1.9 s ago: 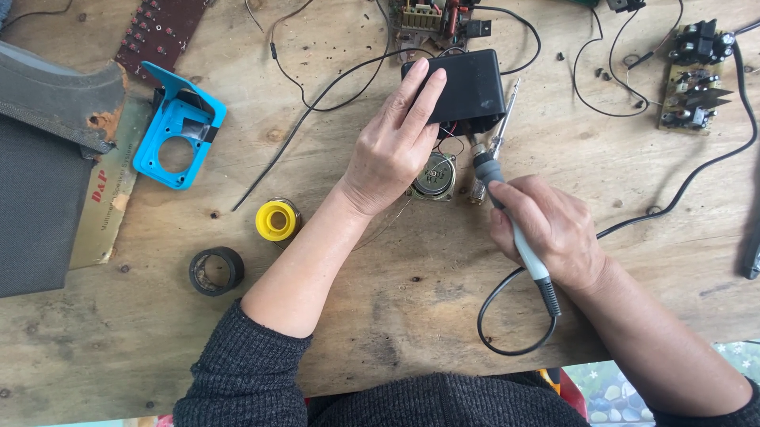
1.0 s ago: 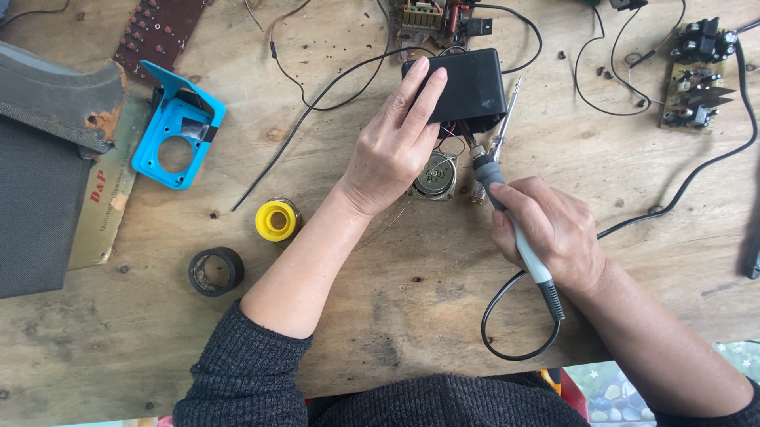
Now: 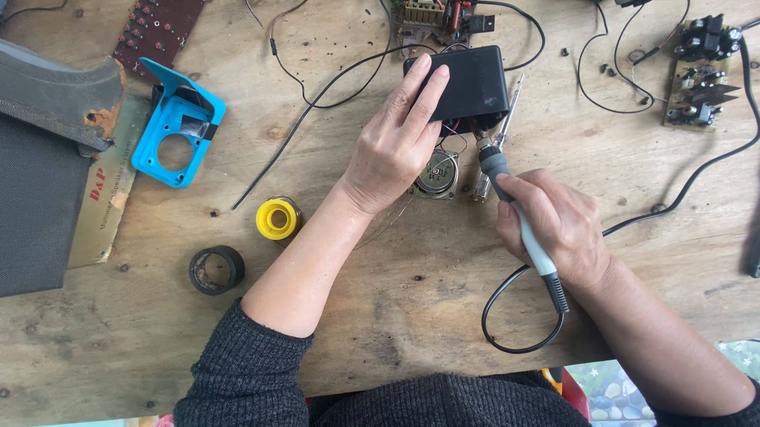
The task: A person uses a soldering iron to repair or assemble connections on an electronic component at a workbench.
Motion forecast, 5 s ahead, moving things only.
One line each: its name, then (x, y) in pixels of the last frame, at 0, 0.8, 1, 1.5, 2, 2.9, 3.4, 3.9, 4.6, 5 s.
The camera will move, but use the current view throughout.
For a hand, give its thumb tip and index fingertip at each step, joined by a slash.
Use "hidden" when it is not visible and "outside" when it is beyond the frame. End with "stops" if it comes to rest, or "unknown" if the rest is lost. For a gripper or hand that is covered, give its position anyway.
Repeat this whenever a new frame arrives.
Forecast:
left hand: (425, 103)/(439, 74) (421, 102)/(438, 76) (421, 103)/(438, 80) (425, 103)/(438, 90) (426, 103)/(439, 84) (422, 103)/(436, 80) (416, 103)/(438, 77) (416, 103)/(438, 77) (419, 102)/(437, 85) (417, 104)/(439, 77)

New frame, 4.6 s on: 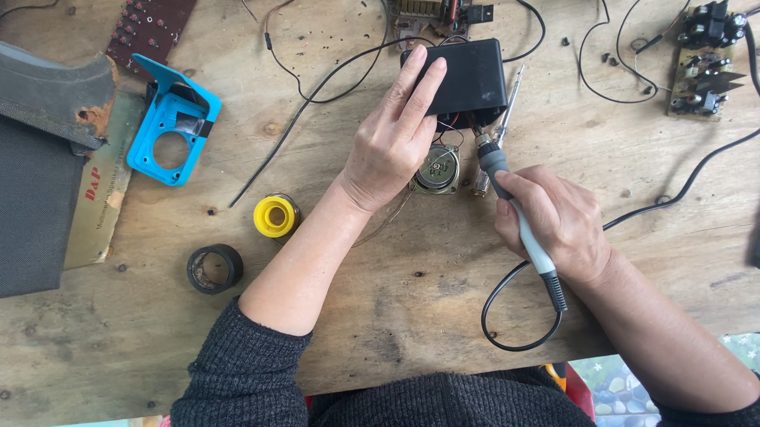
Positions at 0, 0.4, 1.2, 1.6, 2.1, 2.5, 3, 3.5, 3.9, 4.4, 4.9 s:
left hand: (417, 96)/(435, 77) (415, 97)/(438, 69) (414, 98)/(436, 67) (414, 97)/(436, 70) (414, 96)/(436, 68) (417, 97)/(436, 68) (417, 97)/(436, 69) (417, 97)/(436, 71) (418, 97)/(436, 81) (419, 98)/(434, 92) (418, 97)/(437, 77)

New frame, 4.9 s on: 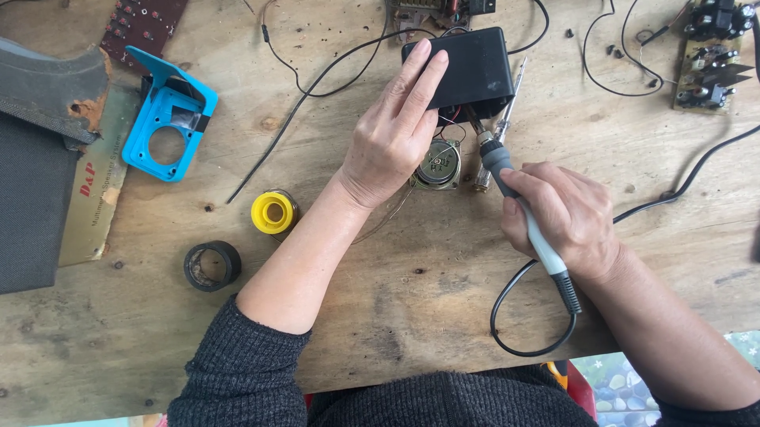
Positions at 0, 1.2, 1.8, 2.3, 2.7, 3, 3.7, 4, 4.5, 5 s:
left hand: (419, 89)/(438, 69) (419, 89)/(437, 71) (420, 90)/(438, 72) (419, 90)/(438, 63) (420, 90)/(437, 65) (419, 90)/(437, 80) (420, 91)/(439, 64) (421, 90)/(440, 71) (424, 89)/(436, 87) (423, 89)/(438, 74)

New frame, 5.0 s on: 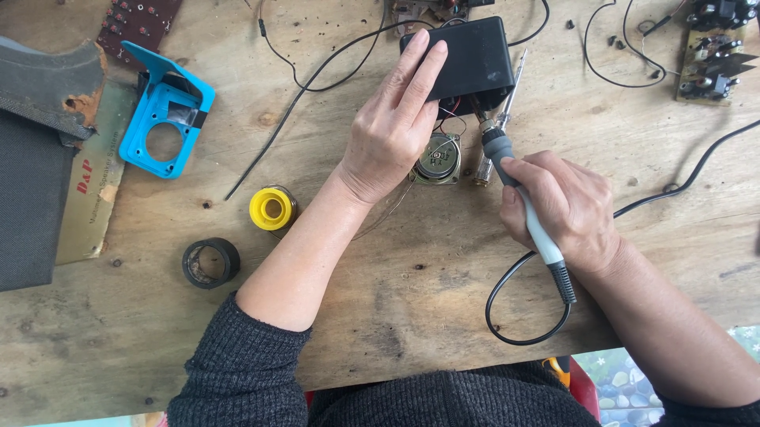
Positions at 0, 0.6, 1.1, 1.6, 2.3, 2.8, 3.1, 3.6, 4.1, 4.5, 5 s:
left hand: (421, 81)/(437, 65) (421, 81)/(437, 55) (419, 80)/(437, 53) (421, 83)/(437, 60) (421, 82)/(437, 63) (421, 81)/(437, 65) (417, 82)/(437, 51) (418, 83)/(438, 51) (418, 82)/(437, 57) (421, 81)/(437, 58) (424, 82)/(431, 92)

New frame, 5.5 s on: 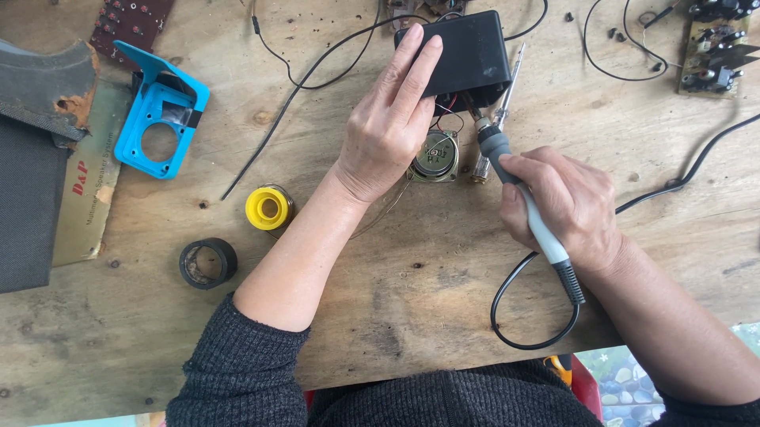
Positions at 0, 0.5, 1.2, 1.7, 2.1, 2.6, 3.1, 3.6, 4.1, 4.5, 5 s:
left hand: (417, 78)/(433, 61) (416, 78)/(431, 62) (415, 80)/(430, 68) (412, 80)/(430, 53) (409, 80)/(430, 51) (413, 80)/(429, 63) (412, 79)/(428, 52) (410, 77)/(429, 47) (416, 80)/(426, 89) (412, 79)/(430, 59) (413, 80)/(431, 62)

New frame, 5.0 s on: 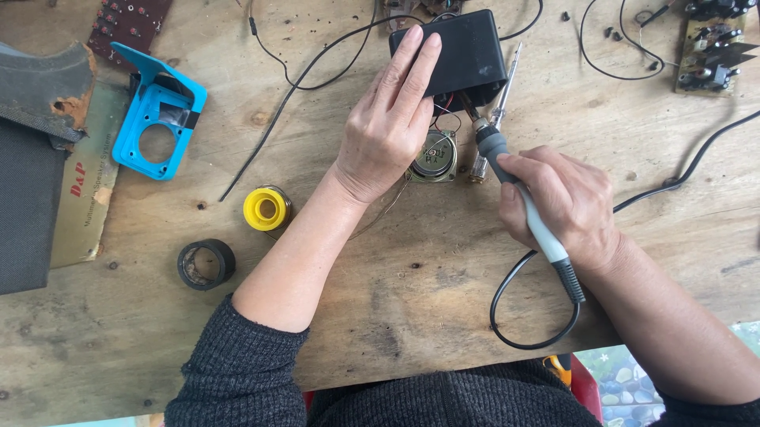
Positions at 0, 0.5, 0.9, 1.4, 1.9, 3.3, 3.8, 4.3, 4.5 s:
left hand: (410, 79)/(428, 61) (413, 79)/(428, 73) (416, 78)/(424, 90) (412, 78)/(427, 76) (414, 78)/(425, 89) (412, 79)/(430, 68) (414, 80)/(427, 89) (413, 79)/(428, 75) (414, 78)/(425, 91)

